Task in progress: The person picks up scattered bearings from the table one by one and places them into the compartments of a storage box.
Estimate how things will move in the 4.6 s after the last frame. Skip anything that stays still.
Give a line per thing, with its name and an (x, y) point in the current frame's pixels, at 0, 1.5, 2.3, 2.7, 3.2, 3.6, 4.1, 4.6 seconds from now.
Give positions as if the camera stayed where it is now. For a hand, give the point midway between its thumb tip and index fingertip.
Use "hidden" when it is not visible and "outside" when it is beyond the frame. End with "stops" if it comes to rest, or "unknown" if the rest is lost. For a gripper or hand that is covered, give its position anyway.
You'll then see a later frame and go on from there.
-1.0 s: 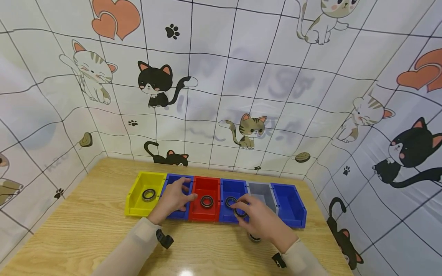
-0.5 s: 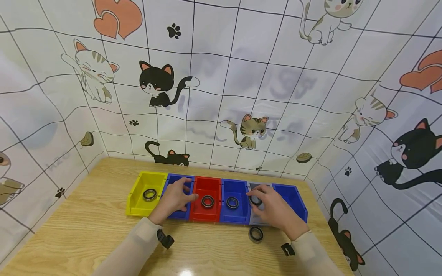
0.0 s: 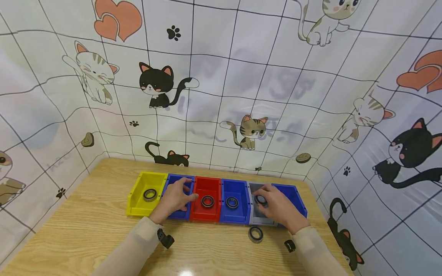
right hand: (259, 201) (257, 204) (258, 210) (259, 218) (254, 231) (255, 237) stops

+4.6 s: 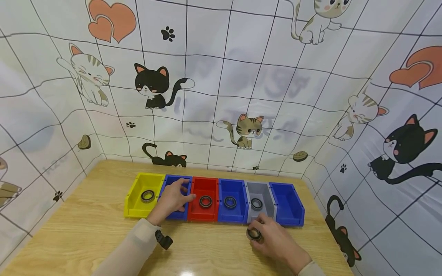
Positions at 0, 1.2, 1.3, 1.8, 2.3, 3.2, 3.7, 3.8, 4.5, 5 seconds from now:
black and steel ring bearing: (254, 234) (255, 238) (255, 239) (256, 238) (260, 232) (279, 205) (285, 201) (286, 200) (287, 200) (285, 203)
right hand: (253, 239) (251, 242) (251, 243) (251, 243) (256, 235) (275, 208) (280, 203) stops

